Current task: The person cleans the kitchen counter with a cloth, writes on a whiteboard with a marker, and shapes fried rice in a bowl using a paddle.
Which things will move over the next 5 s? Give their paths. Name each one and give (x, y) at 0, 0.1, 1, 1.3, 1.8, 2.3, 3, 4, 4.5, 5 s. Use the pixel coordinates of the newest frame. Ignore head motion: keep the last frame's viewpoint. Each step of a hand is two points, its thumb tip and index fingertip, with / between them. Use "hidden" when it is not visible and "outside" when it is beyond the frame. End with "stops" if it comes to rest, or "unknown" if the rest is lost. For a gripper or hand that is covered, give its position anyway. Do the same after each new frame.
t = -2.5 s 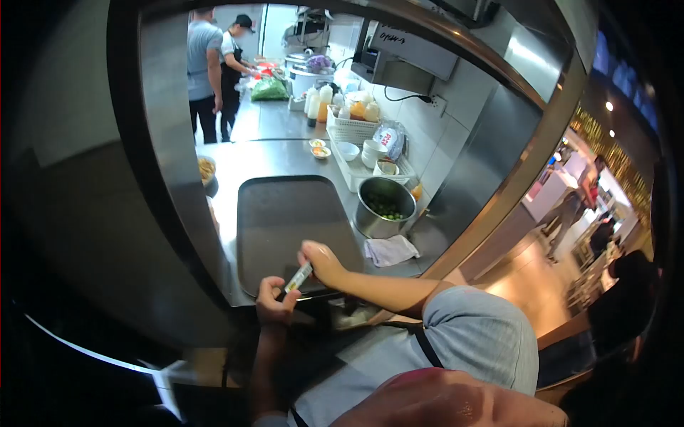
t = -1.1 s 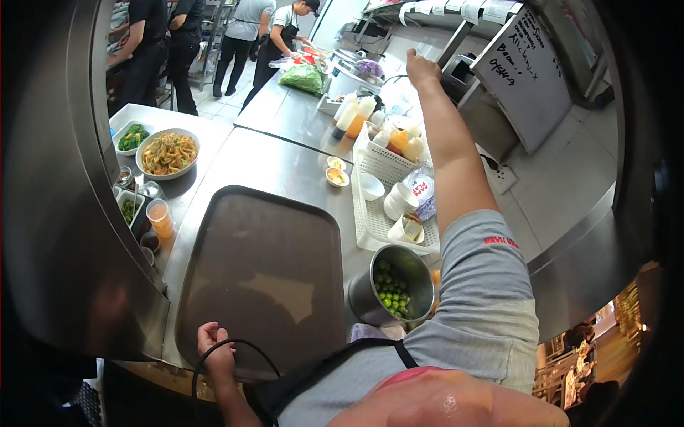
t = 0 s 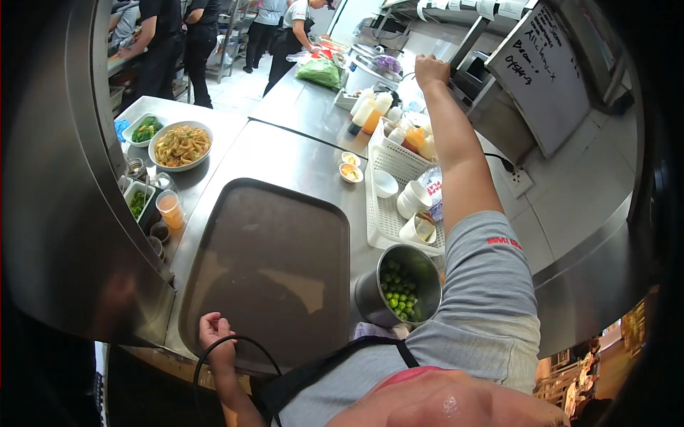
white marker pen: (425, 58) (427, 51) (428, 60) (426, 31) (468, 56) hidden hidden hidden hidden hidden
right hand: (423, 60)/(424, 61) (421, 55)/(423, 54) (425, 62)/(426, 62) (413, 35)/(415, 34) (441, 70)/(445, 64) (391, 76)/(398, 72) (231, 370)/(230, 360) (47, 325)/(50, 324) (20, 272)/(26, 256) (40, 232)/(48, 226)

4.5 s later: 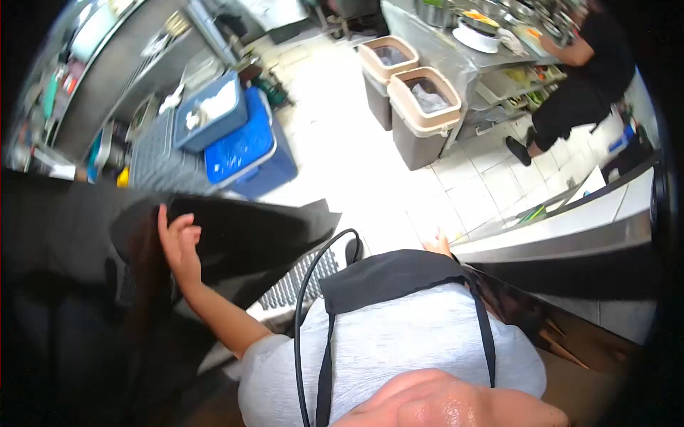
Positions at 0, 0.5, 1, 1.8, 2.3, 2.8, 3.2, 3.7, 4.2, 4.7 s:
black swinging door: (134, 278) (190, 156) hidden hidden hidden hidden hidden hidden hidden hidden
left hand: (187, 228)/(165, 207) (145, 115)/(128, 122) (374, 7)/(362, 1) (590, 84)/(592, 79) (621, 129)/(624, 129) (634, 155)/(637, 158) (637, 182)/(639, 186) (649, 245)/(650, 249) (638, 275)/(637, 281) (633, 290)/(630, 297)
right hand: (423, 244)/(440, 227) (451, 193)/(461, 193) (489, 179)/(491, 184) (585, 169)/(584, 172) (617, 214)/(618, 218) (619, 227)/(620, 229) (620, 247)/(619, 249) (619, 289)/(617, 292) stops

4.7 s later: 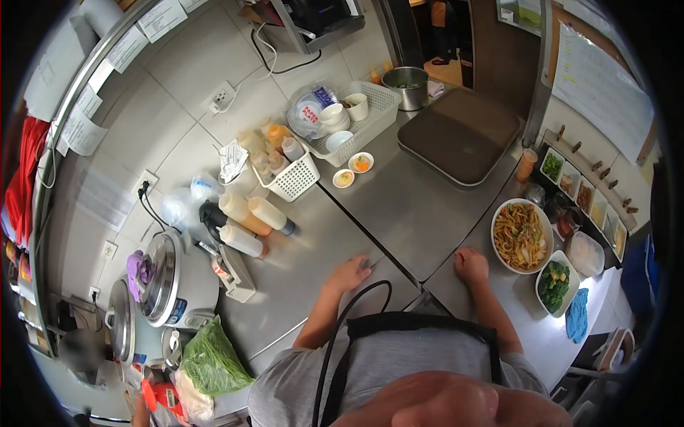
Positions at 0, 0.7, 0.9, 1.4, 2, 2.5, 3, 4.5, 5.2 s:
left hand: (369, 271)/(364, 259) (350, 250)/(348, 251) (349, 250)/(347, 250) (348, 252)/(346, 252) (348, 252)/(346, 252) (347, 252)/(346, 252) (346, 251)/(346, 252) (342, 271)/(339, 268) (339, 289)/(336, 287)

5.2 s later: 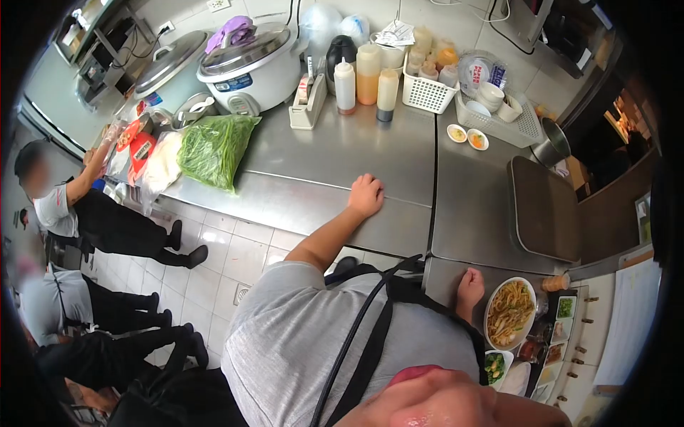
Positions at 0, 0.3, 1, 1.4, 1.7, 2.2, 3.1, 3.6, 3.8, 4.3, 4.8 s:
left hand: (380, 192)/(380, 188) (381, 192)/(381, 188) (357, 178)/(357, 177) (357, 180)/(357, 180) stops
right hand: (470, 272)/(470, 270) (471, 271)/(472, 270) (446, 272)/(458, 266) stops

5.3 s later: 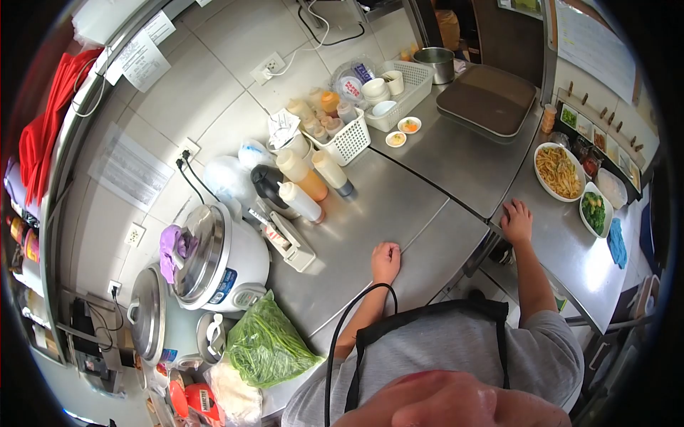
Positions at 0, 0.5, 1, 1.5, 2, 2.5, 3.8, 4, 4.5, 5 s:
white bowl of fried rice: hidden hidden hidden hidden hidden hidden (612, 293) (612, 293) (612, 293) (599, 285)
left hand: (396, 248)/(396, 249) (396, 248)/(396, 249) (396, 248)/(396, 249) (396, 248)/(396, 249) (396, 248)/(396, 249) (397, 248)/(396, 249) (399, 249)/(399, 248) (398, 250)/(398, 249) (401, 242)/(400, 242) (557, 237)/(558, 232)

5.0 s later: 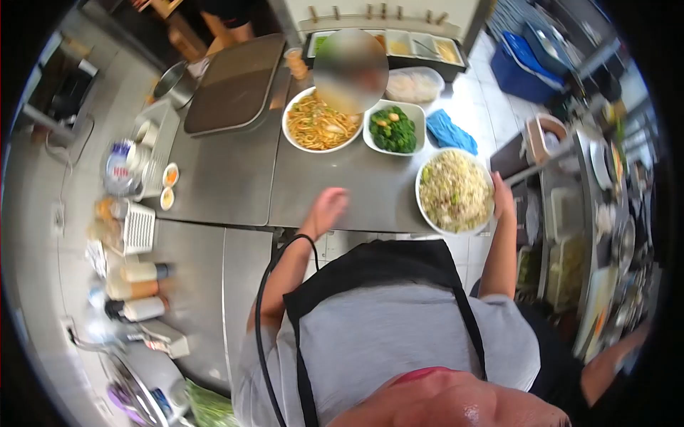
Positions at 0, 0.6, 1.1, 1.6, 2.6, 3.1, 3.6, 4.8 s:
white bowl of fried rice: (455, 191) (395, 205) (245, 313) (216, 351) (215, 352) (215, 352) (215, 352) (226, 339)
white rice paddle: outside outside outside outside outside outside (174, 387) (187, 337)
left hand: (344, 200)/(345, 191) (369, 203)/(372, 196) (230, 317)/(242, 307) (186, 390)/(188, 391) outside outside (186, 399)/(189, 394) (202, 372)/(206, 367)
right hand: (497, 174)/(485, 173) (453, 174)/(437, 177) (263, 255)/(262, 258) (200, 315)/(206, 322) (222, 300)/(224, 298) (219, 307)/(221, 305) (185, 348)/(188, 346) (192, 328)/(184, 333)

